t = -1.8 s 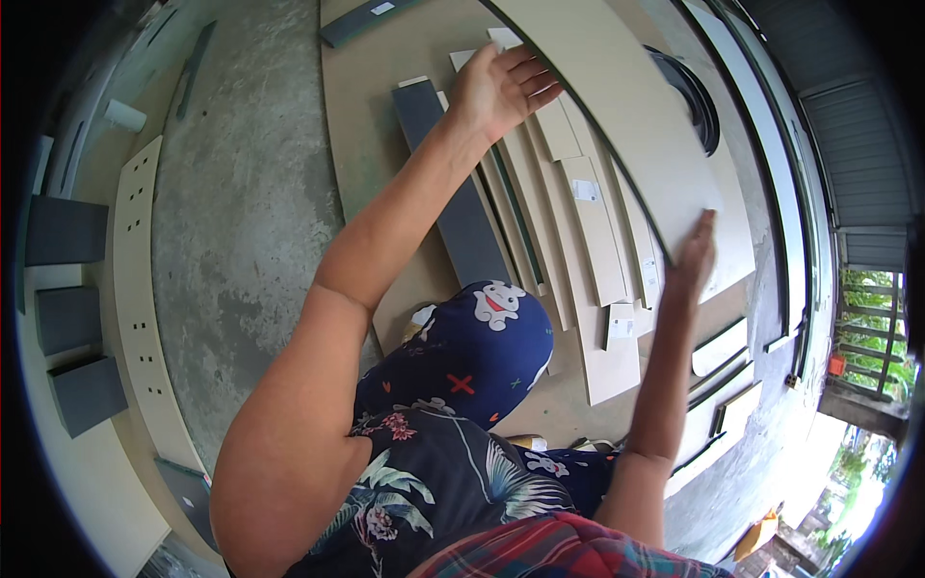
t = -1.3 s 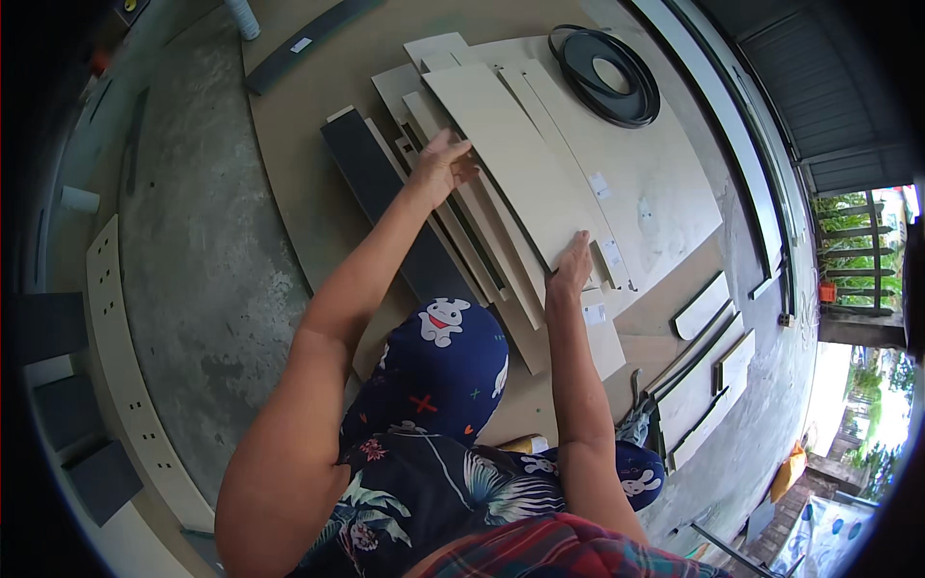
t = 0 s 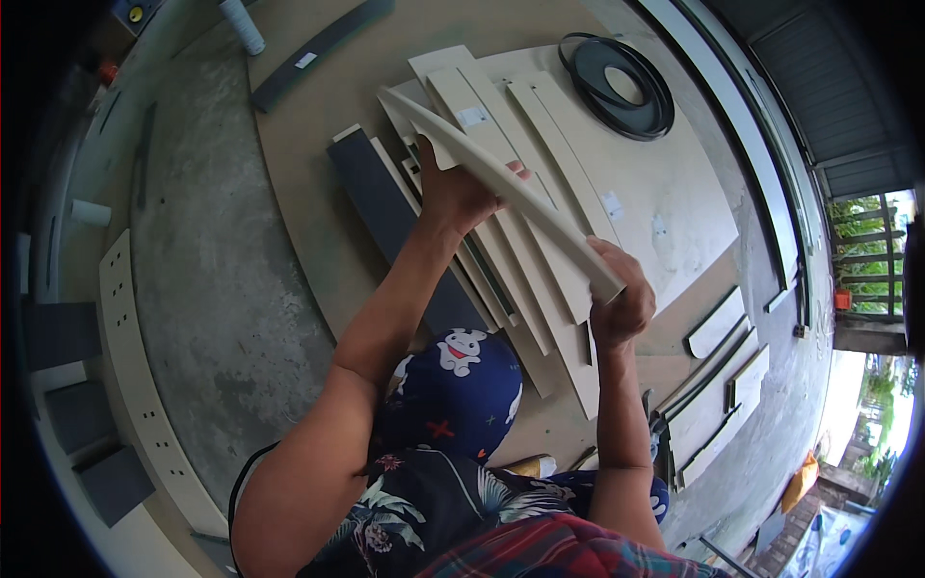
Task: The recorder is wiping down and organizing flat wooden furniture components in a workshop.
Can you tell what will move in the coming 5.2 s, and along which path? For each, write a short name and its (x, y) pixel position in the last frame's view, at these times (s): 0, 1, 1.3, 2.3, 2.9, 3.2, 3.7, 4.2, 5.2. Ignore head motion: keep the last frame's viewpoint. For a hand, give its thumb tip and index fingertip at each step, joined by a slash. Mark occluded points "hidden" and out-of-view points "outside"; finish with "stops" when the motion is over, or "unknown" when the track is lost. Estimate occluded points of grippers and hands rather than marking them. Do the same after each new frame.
short beige wooden panel: (503, 181) (458, 179) (570, 164) (574, 147) stops
light blue cloth rag: (656, 433) (656, 433) (656, 433) (656, 433) (656, 433) (656, 433) (656, 433) (656, 433) (643, 384)
left hand: (416, 139)/(483, 144) (394, 155)/(442, 143) (405, 179)/(447, 184) (420, 233)/(436, 232) (427, 233)/(440, 233) (432, 235)/(444, 235) (435, 238)/(447, 238) (507, 210)/(516, 213) (636, 424)/(630, 410)
right hand: (595, 268)/(603, 261) (552, 248)/(533, 240) (620, 242)/(607, 232) (621, 206)/(611, 203) (609, 205)/(602, 213) (602, 212)/(603, 223) (613, 202)/(624, 217) (673, 364)/(683, 355) (629, 421)/(640, 419)

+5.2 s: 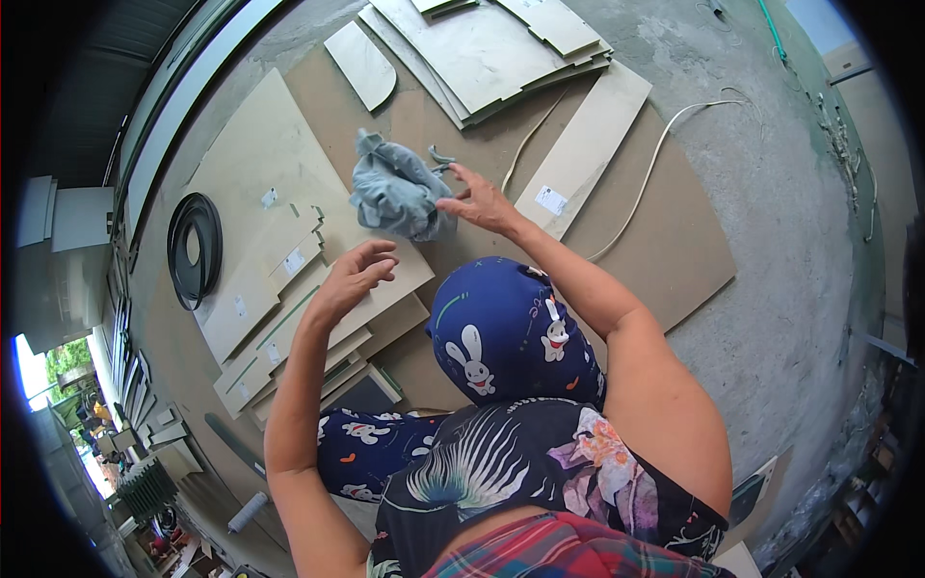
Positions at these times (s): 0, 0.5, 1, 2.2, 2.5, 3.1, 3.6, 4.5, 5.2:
long beige wooden panel: (585, 149) (585, 149) (585, 149) (600, 150) (586, 139) (560, 158) (562, 165) (541, 166) (562, 148)
light blue cloth rag: (400, 191) (401, 195) (401, 195) (401, 195) (401, 195) (401, 195) (390, 195) (602, 93) (492, 192)
left hand: (389, 261)/(394, 248) (516, 223)/(509, 202) (516, 231)/(506, 214) (532, 218)/(521, 214) (534, 209)/(530, 203) (519, 217)/(525, 207) (519, 237)/(520, 227) (502, 232)/(505, 210) (494, 219)/(508, 204)
right hand: (448, 201)/(458, 169) (566, 241)/(564, 241) (554, 244)/(553, 245) (575, 225)/(570, 230) (566, 203)/(557, 207) (532, 246)/(536, 259) (426, 205)/(406, 181) (686, 64)/(692, 18) (505, 241)/(491, 205)

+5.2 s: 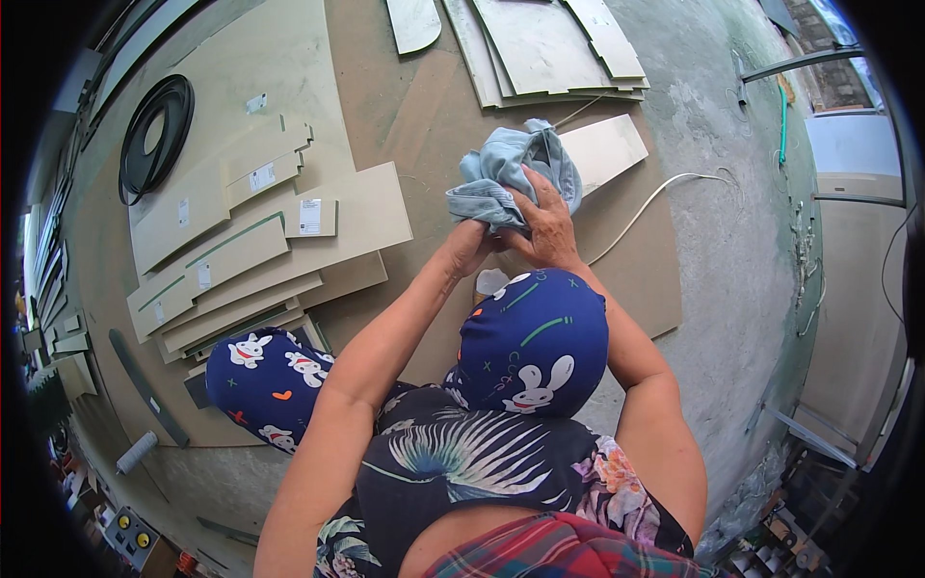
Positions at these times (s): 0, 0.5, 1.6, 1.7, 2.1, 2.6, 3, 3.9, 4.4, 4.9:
long beige wooden panel: (581, 162) (559, 171) (557, 168) (555, 166) (520, 114) (516, 94) (559, 99) (473, 137) (464, 149) (443, 147)
light blue cloth rag: (516, 176) (574, 153) (551, 151) (558, 145) (672, 133) (600, 158) (565, 176) (559, 135) (544, 153) (500, 97)
left hand: (499, 203)/(514, 194) (491, 192)/(515, 191) (497, 196)/(500, 186) (481, 188)/(486, 180) (358, 155)/(367, 131) (383, 154)/(393, 139) (404, 158)/(417, 149) (388, 130)/(415, 129) (400, 151)/(412, 149) (392, 157)/(407, 155)
right hand: (504, 227)/(505, 188) (563, 182)/(573, 165) (543, 185)/(554, 159) (554, 176)/(567, 152) (673, 131)/(682, 138) (666, 146)/(630, 117) (598, 116)/(583, 104) (542, 162)/(549, 141) (536, 179)/(544, 155) (487, 138)/(494, 115)

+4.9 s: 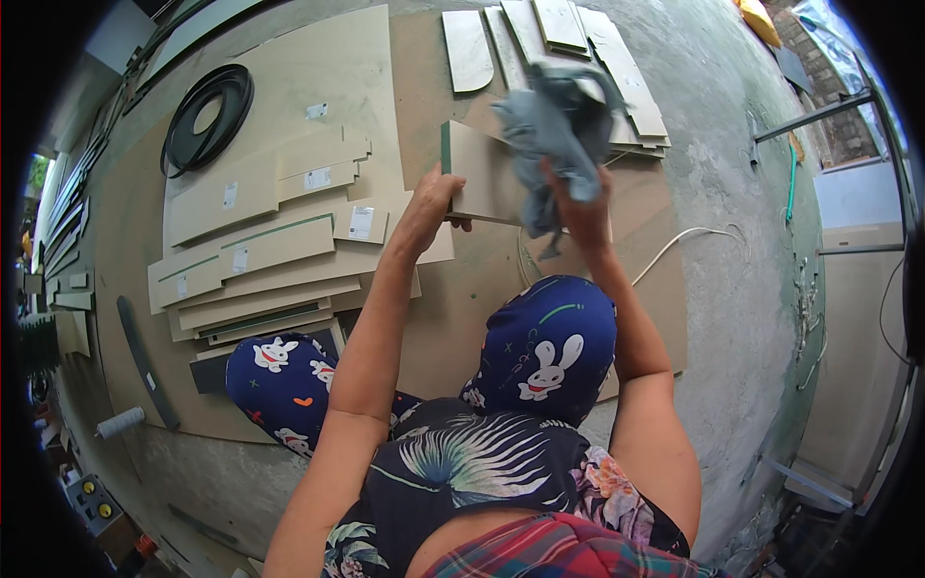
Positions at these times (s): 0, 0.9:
long beige wooden panel: (503, 176) (519, 190)
light blue cloth rag: (558, 140) (595, 194)
right hand: (543, 173)/(550, 155) (589, 203)/(598, 193)

